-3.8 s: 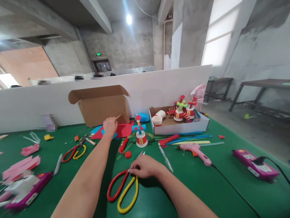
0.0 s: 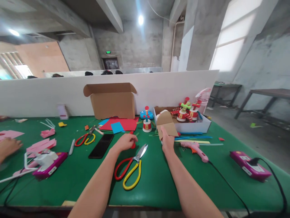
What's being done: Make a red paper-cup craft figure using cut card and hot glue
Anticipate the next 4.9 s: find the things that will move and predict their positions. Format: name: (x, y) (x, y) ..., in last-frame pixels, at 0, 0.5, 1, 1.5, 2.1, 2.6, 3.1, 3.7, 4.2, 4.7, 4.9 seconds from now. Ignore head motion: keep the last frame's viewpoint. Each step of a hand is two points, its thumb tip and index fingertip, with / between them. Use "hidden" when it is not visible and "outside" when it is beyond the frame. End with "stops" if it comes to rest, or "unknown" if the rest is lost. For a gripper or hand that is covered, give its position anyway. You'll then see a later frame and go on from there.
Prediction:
brown cardboard piece: (167, 124) (174, 124) (172, 124) (170, 124) (170, 124) (161, 125) (139, 141) (143, 140) (141, 148) (148, 141) (150, 141)
small red round cap: (133, 146) (130, 137) stops
left hand: (132, 141)/(137, 143) (132, 137)/(135, 135) (159, 129)/(157, 127) (119, 113)/(120, 110) (107, 100)/(106, 91) (128, 130)/(128, 129) (138, 133)/(137, 133) (139, 141)/(137, 139) (142, 142)/(145, 139) (134, 149)/(129, 154) (129, 172)/(133, 163)
right hand: (162, 126)/(165, 123) (170, 124)/(173, 123) (168, 125)/(167, 124) (165, 126)/(168, 124) (165, 126)/(168, 124) (155, 130)/(155, 127) (140, 146)/(142, 144) (151, 131)/(152, 136) (148, 132)/(145, 136) (149, 133)/(149, 133) (150, 133)/(150, 132)

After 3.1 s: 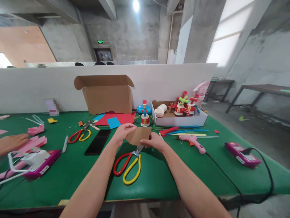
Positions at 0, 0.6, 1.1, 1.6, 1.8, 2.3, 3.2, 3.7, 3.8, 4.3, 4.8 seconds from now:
brown cardboard piece: (139, 136) (143, 135) (141, 143) (148, 136) (149, 136) (153, 136) (150, 141) (151, 142) (150, 142) (147, 146) (144, 149)
large scissors with red and yellow handles: (133, 161) (133, 161) (133, 161) (133, 161) (135, 160) (110, 154) (127, 152) stops
left hand: (137, 128)/(136, 128) (138, 137)/(137, 134) (142, 137)/(145, 134) (134, 144)/(128, 150) (129, 167)/(133, 158) (117, 157)/(116, 148) (128, 152)/(130, 148) (124, 153)/(128, 151) (125, 154)/(128, 150) (123, 154)/(127, 150) (126, 150)/(128, 149)
right hand: (140, 141)/(141, 139) (151, 126)/(152, 130) (148, 126)/(145, 131) (149, 128)/(148, 127) (149, 128)/(149, 126) (154, 126)/(153, 127) (149, 131)/(147, 131) (147, 131)/(147, 133) (146, 131)/(147, 133) (143, 135)/(143, 136) (140, 138)/(142, 141)

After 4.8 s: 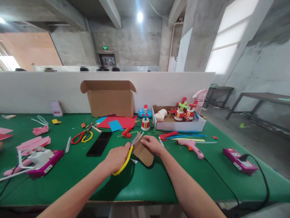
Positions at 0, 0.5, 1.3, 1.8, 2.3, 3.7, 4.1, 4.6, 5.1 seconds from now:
brown cardboard piece: (143, 152) (144, 151) (144, 151) (145, 151) (145, 138) (156, 122) (160, 118) (151, 121) (149, 119)
large scissors with red and yellow handles: (128, 154) (129, 152) (130, 153) (130, 152) (128, 131) (129, 135) (142, 144) stops
left hand: (127, 152)/(128, 152) (127, 151)/(129, 150) (127, 152)/(129, 150) (127, 152)/(129, 150) (134, 131)/(133, 127) (137, 134)/(136, 128) (140, 146)/(144, 140) (142, 144)/(144, 140) (142, 144)/(143, 141)
right hand: (140, 141)/(141, 144) (141, 140)/(140, 141) (141, 140)/(141, 142) (141, 140)/(142, 142) (148, 132)/(149, 129) (157, 127)/(158, 127) (159, 125)/(160, 125) (154, 127)/(153, 126) (152, 128)/(153, 129)

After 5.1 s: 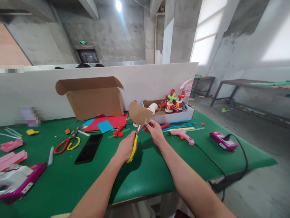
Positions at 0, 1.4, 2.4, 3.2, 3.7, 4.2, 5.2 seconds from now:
brown cardboard piece: (140, 114) (137, 115) (137, 115) (138, 115) (134, 119) (135, 118) (133, 121)
right hand: (144, 123)/(145, 124) (145, 121)/(145, 125) (145, 121)/(146, 126) (145, 121)/(146, 126) (141, 125)/(144, 130) (141, 124)/(144, 129) (137, 128)/(142, 133)

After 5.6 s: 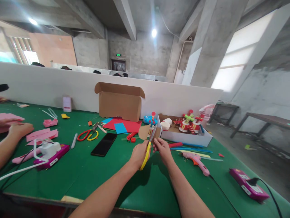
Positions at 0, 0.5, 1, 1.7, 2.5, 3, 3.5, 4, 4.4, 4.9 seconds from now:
brown cardboard piece: (150, 133) (148, 140) (150, 143) (156, 140) (167, 132) stops
large scissors with red and yellow handles: (148, 148) (135, 136) (142, 144) (138, 140) (147, 151) stops
left hand: (149, 147)/(149, 146) (143, 134)/(142, 129) (149, 145)/(149, 138) (149, 141)/(144, 134) (146, 152)/(149, 148) stops
right hand: (153, 138)/(155, 145) (152, 144)/(152, 142) (149, 145)/(150, 144) (148, 141)/(147, 141) (162, 136)/(161, 135) stops

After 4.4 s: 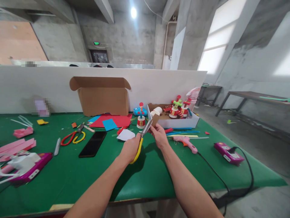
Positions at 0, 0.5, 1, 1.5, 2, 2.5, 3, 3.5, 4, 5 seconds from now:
brown cardboard piece: (155, 121) (155, 120) (154, 122) (152, 124) (152, 123) (151, 123) (150, 127) (147, 129) (147, 129) (141, 137)
large scissors with red and yellow handles: (141, 141) (141, 141) (140, 141) (140, 140) (140, 140) (140, 141) (141, 140) (139, 140) (140, 140) (128, 133)
left hand: (137, 143)/(140, 140) (139, 143)/(140, 140) (138, 143)/(140, 140) (138, 141)/(139, 138) (138, 141)/(139, 139) (139, 141)/(140, 139) (140, 141)/(140, 139) (138, 140)/(138, 137) (137, 141)/(138, 138) (136, 130)/(134, 127)
right hand: (149, 125)/(148, 124) (149, 125)/(148, 124) (150, 124)/(150, 127) (148, 126)/(148, 129) (148, 126)/(149, 129) (148, 125)/(150, 129) (150, 124)/(153, 131) (147, 126)/(149, 132) (148, 126)/(150, 132) (140, 132)/(142, 136)

